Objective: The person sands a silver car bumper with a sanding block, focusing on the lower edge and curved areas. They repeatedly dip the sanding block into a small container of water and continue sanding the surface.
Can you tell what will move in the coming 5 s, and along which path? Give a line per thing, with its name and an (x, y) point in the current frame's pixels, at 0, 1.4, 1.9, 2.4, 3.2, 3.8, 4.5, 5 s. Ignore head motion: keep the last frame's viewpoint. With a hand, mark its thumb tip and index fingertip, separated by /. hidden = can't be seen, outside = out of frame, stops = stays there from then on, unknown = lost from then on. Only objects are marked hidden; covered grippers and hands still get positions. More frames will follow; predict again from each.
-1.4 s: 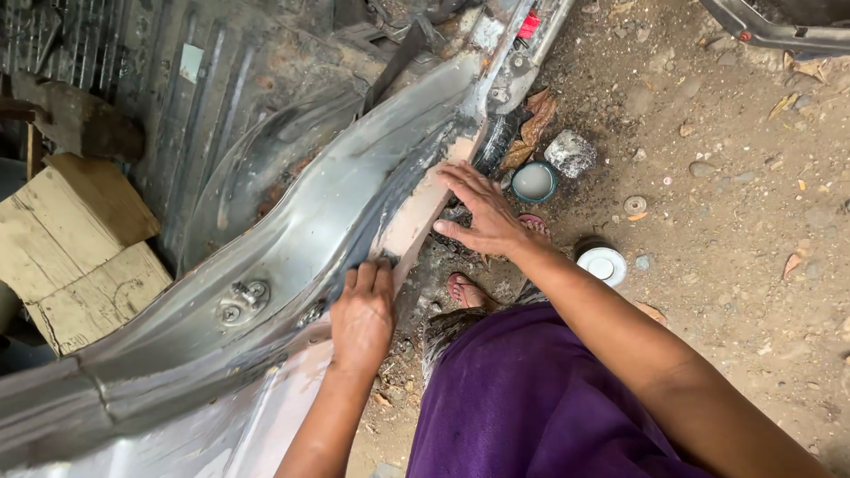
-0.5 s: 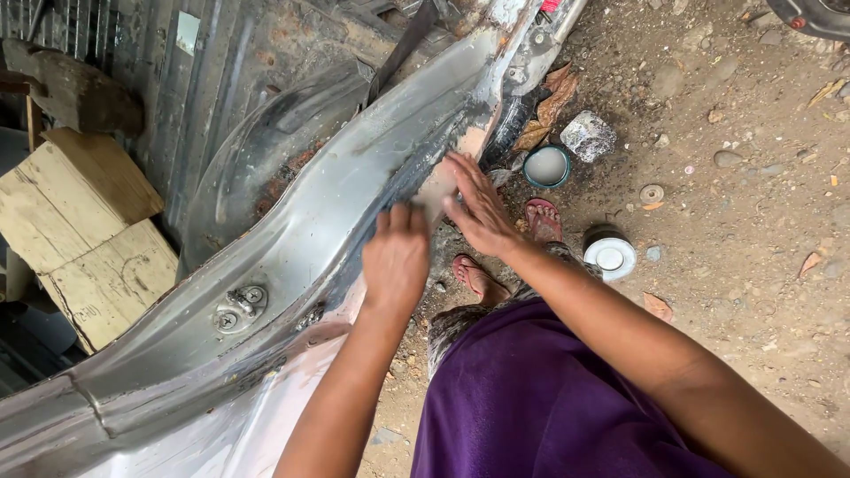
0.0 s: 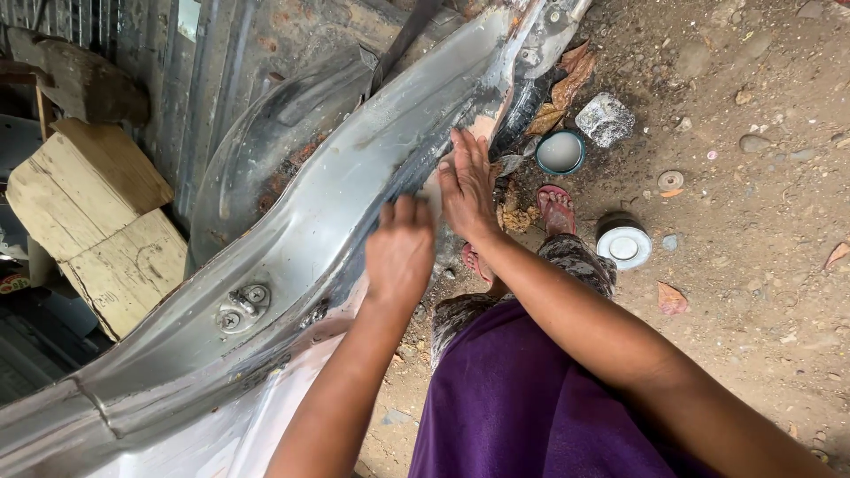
small dark gray sanding block: (412, 199) (416, 194) hidden hidden hidden hidden (380, 248) (386, 225)
left hand: (418, 216)/(417, 207) (415, 204)/(412, 203) (422, 198)/(422, 192) (421, 200)/(420, 196) (421, 203)/(421, 198) (418, 202)/(419, 198) (379, 266)/(384, 249) (386, 242)/(389, 238)
right hand: (444, 162)/(451, 126) (441, 167)/(444, 134) (442, 165)/(450, 134) (441, 166)/(449, 140) (443, 167)/(448, 142) (440, 167)/(443, 144) (439, 175)/(443, 145) (439, 183)/(449, 145)

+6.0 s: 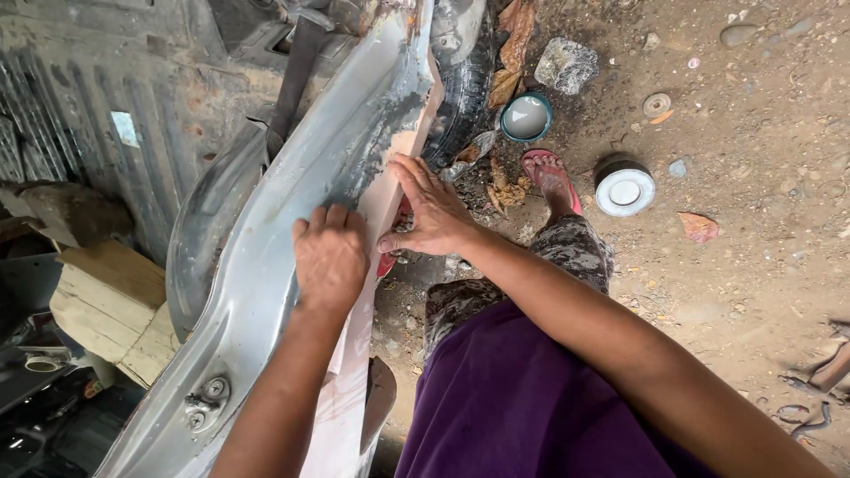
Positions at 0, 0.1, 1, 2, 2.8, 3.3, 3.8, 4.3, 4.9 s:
small dark gray sanding block: hidden hidden hidden hidden hidden hidden (339, 216) (336, 182) (270, 282)
left hand: (355, 230)/(353, 224) (370, 195)/(371, 190) (366, 202)/(365, 206) (370, 195)/(374, 199) (376, 183)/(375, 185) (376, 215)/(374, 207) (351, 250)/(356, 250) (341, 186)/(334, 195) (273, 284)/(277, 292)
right hand: (370, 252)/(390, 162) (367, 255)/(389, 164) (371, 249)/(386, 172) (375, 246)/(388, 173) (373, 248)/(388, 168) (375, 245)/(390, 169) (379, 243)/(393, 167) (370, 238)/(385, 179) (331, 311)/(335, 233)

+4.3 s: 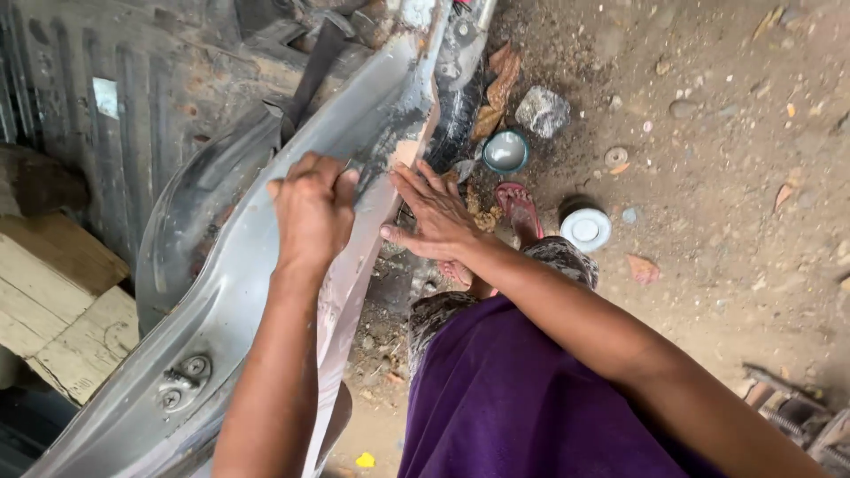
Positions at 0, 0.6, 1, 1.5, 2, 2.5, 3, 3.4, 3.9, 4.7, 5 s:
small dark gray sanding block: (351, 173) (280, 260) (276, 294) (321, 274) (362, 241) (349, 252) (318, 317) (453, 242) (537, 195) (561, 177) (460, 185)
left hand: (356, 176)/(347, 184) (283, 262)/(286, 271) (264, 283)/(279, 289) (332, 274)/(329, 274) (374, 247)/(365, 239) (357, 259)/(351, 250) (324, 321)/(325, 312) (449, 224)/(442, 223) (537, 184)/(540, 196) (557, 174)/(565, 172) (444, 205)/(439, 194)
right hand: (376, 232)/(393, 178) (330, 300)/(342, 223) (325, 317)/(324, 237) (359, 296)/(340, 235) (390, 245)/(401, 158) (391, 232)/(406, 153) (421, 255)/(408, 191) (437, 208)/(431, 154) (555, 142)/(560, 143) (575, 160)/(570, 160) (484, 181)/(477, 175)

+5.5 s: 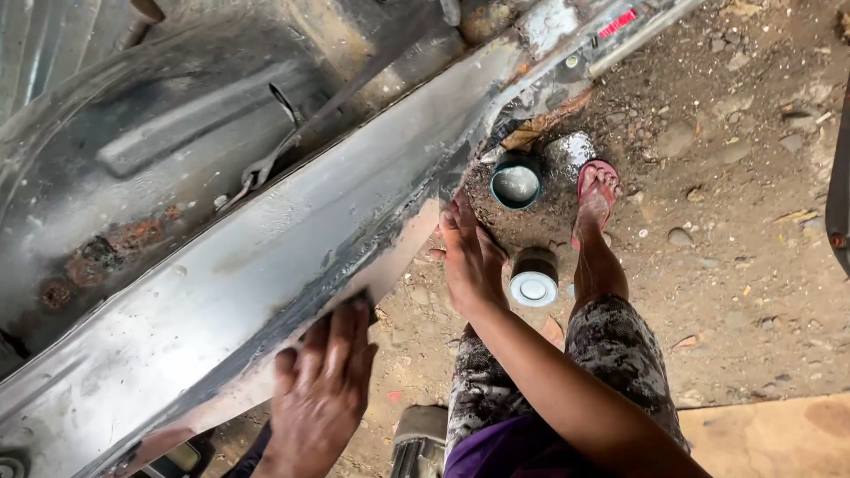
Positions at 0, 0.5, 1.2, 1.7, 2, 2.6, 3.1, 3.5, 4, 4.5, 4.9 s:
small dark gray sanding block: (359, 308) (377, 246) (420, 212) (451, 187) (441, 205) hidden hidden hidden hidden hidden hidden
left hand: (378, 344)/(361, 297) (397, 286)/(396, 250) (417, 270)/(420, 227) (284, 424)/(259, 392) (213, 387)/(187, 363) (257, 342)/(180, 259) (258, 323)/(187, 239) (206, 287)/(186, 226) (246, 324)/(178, 234) (266, 314)/(204, 219) (289, 289)/(219, 195)
right hand: (451, 211)/(458, 187) (458, 217)/(457, 197) (435, 212)/(423, 191) (427, 181)/(440, 173) (423, 196)/(429, 189) (416, 224)/(429, 178) (421, 200)/(431, 176) (386, 223)/(407, 195) (401, 205)/(423, 180) (407, 219)/(425, 187) (378, 241)/(398, 201)

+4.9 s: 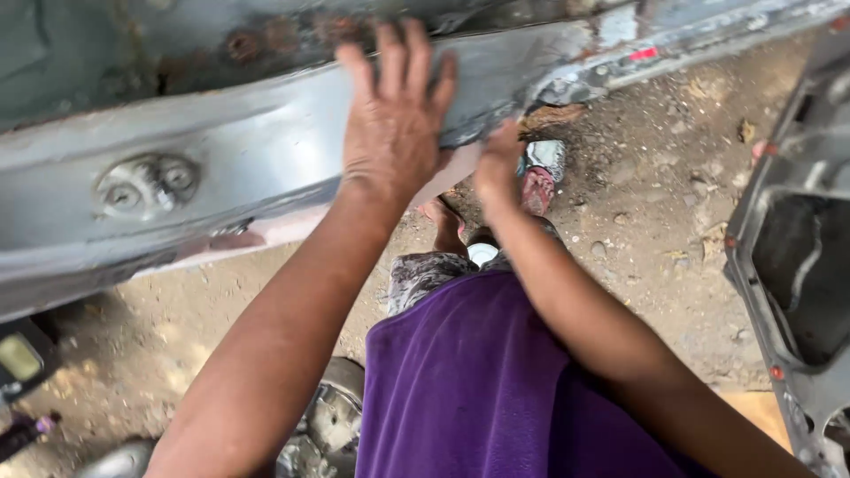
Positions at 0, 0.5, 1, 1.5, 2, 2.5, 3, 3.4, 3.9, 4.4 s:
left hand: (444, 147)/(440, 42) (438, 142)/(432, 52) (432, 137)/(427, 54) (434, 143)/(427, 60) (435, 142)/(430, 55) (436, 141)/(431, 52) (435, 142)/(433, 56) (436, 148)/(434, 62) (440, 147)/(437, 60) (436, 144)/(430, 63)
right hand: (493, 142)/(512, 117) (510, 135)/(500, 136) (494, 147)/(506, 130) (508, 134)/(517, 119) (493, 144)/(509, 125) (488, 148)/(503, 125) (502, 139)/(509, 123) (499, 147)/(512, 125) (485, 150)/(502, 132) (493, 139)/(512, 123)

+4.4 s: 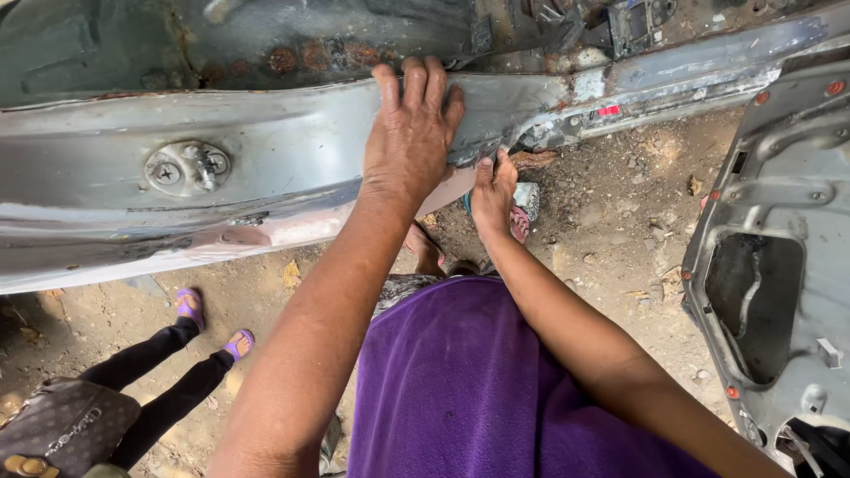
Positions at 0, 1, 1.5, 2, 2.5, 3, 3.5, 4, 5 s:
small dark gray sanding block: (494, 165) (476, 178) (469, 194) (462, 197) (463, 196) (464, 197) (476, 172) (474, 174) (472, 183)
right hand: (487, 160)/(502, 150) (463, 200)/(485, 161) (465, 219)/(480, 166) (455, 225)/(471, 168) (454, 219)/(475, 165) (452, 220)/(475, 165) (473, 192)/(489, 153) (470, 204)/(487, 157) (467, 215)/(480, 160)

